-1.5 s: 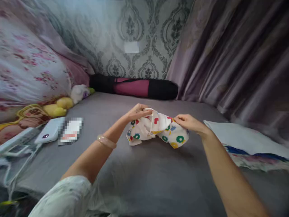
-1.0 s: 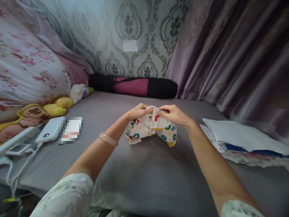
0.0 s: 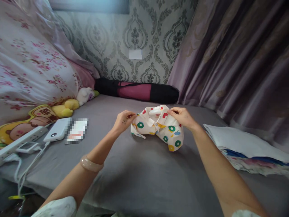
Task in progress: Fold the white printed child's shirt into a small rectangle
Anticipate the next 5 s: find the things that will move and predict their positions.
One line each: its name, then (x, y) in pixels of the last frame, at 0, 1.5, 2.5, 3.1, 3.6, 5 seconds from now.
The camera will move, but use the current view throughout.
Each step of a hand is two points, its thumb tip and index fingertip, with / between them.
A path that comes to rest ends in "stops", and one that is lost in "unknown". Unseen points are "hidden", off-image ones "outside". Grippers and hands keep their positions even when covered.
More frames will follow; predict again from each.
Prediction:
white child's shirt with colorful letter print: (158, 125) (154, 97) (156, 96) (145, 94) (143, 123) (146, 134)
left hand: (136, 116)/(136, 117) (135, 64)/(135, 68) (130, 66)/(133, 65) (95, 55)/(100, 48) (129, 82)/(129, 85) (137, 106)/(135, 107)
right hand: (167, 111)/(167, 114) (177, 64)/(175, 71) (177, 65)/(175, 67) (196, 61)/(186, 61) (166, 86)/(167, 89) (161, 111)/(160, 109)

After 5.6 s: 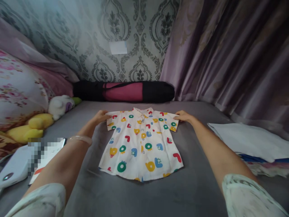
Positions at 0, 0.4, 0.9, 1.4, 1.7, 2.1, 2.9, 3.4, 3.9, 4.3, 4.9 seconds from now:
left hand: (112, 117)/(110, 117) (123, 111)/(124, 111) (134, 111)/(134, 110) (133, 110)/(133, 110) (139, 118)/(137, 113) (126, 116)/(125, 112) (109, 134)/(105, 140) (111, 152)/(106, 159) (109, 148)/(105, 149) (114, 131)/(113, 128) (117, 135)/(119, 128)
right hand: (172, 118)/(174, 119) (158, 110)/(157, 112) (151, 111)/(151, 112) (153, 112)/(152, 111) (147, 117)/(150, 112) (155, 115)/(157, 111) (175, 129)/(174, 135) (174, 151)/(177, 160) (175, 152)/(181, 158) (157, 141)/(156, 136) (153, 145)/(152, 134)

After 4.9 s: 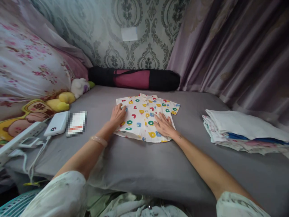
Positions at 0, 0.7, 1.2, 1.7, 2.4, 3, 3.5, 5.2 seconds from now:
left hand: (126, 112)/(127, 108) (144, 142)/(145, 136) (144, 136)/(142, 139) (144, 138)/(143, 142) (149, 134)/(148, 122) unknown
right hand: (155, 121)/(155, 115) (162, 136)/(159, 136) (150, 135)/(152, 138) (145, 143)/(143, 144) (150, 127)/(149, 120) (159, 120)/(160, 116) unknown

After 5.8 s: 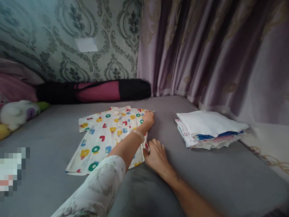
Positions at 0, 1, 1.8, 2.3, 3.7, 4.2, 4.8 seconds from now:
left hand: (153, 116)/(153, 115) (125, 116)/(122, 111) (133, 147)/(134, 137) (134, 154)/(133, 141) (128, 153)/(122, 139) (124, 149)/(117, 138) (118, 145)/(115, 137)
right hand: (146, 149)/(147, 149) (139, 158)/(130, 156) (135, 134)/(130, 136) (120, 120)/(125, 116) (120, 112)/(126, 108) (117, 116)/(121, 111) (122, 114)/(125, 109)

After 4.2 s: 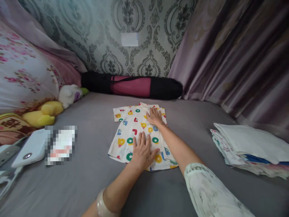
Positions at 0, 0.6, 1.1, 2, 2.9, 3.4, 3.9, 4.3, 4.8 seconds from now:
white child's shirt with colorful letter print: (141, 133) (141, 132) (140, 134) (143, 135) (142, 133) (141, 133) (143, 136) (147, 135) (149, 136)
left hand: (158, 149)/(149, 136) (151, 144)/(147, 135) (148, 140)/(143, 131) (137, 130)/(131, 128) (118, 131)/(117, 134) (118, 133)/(119, 135) (122, 133)/(124, 133) (134, 131)/(134, 135) (133, 135)/(136, 128)
right hand: (146, 113)/(150, 109) (151, 112)/(153, 108) (147, 111)/(148, 107) (142, 107)/(142, 103) (115, 114)/(117, 116) (115, 119)/(114, 115) (132, 108)/(130, 107) (143, 112)/(144, 105) (149, 111)/(148, 107)

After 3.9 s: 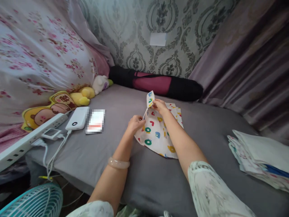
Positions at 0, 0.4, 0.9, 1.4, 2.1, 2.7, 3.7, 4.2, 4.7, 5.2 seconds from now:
white child's shirt with colorful letter print: (160, 128) (164, 128) stops
left hand: (144, 122)/(144, 122) (155, 121)/(153, 125) (152, 125)/(155, 120) (162, 132)/(157, 123) (162, 128)/(158, 121) (163, 132)/(157, 123) (162, 131)/(158, 123) (163, 130)/(157, 123) (162, 131)/(156, 123) (156, 128)/(156, 123)
right hand: (152, 102)/(151, 101) (163, 107)/(164, 102) (167, 107)/(166, 104) (151, 107)/(153, 103) (155, 103)/(157, 100) (156, 103)/(158, 101) (163, 105)/(165, 102) (165, 105)/(168, 102) (152, 105)/(152, 102) (156, 105)/(157, 102)

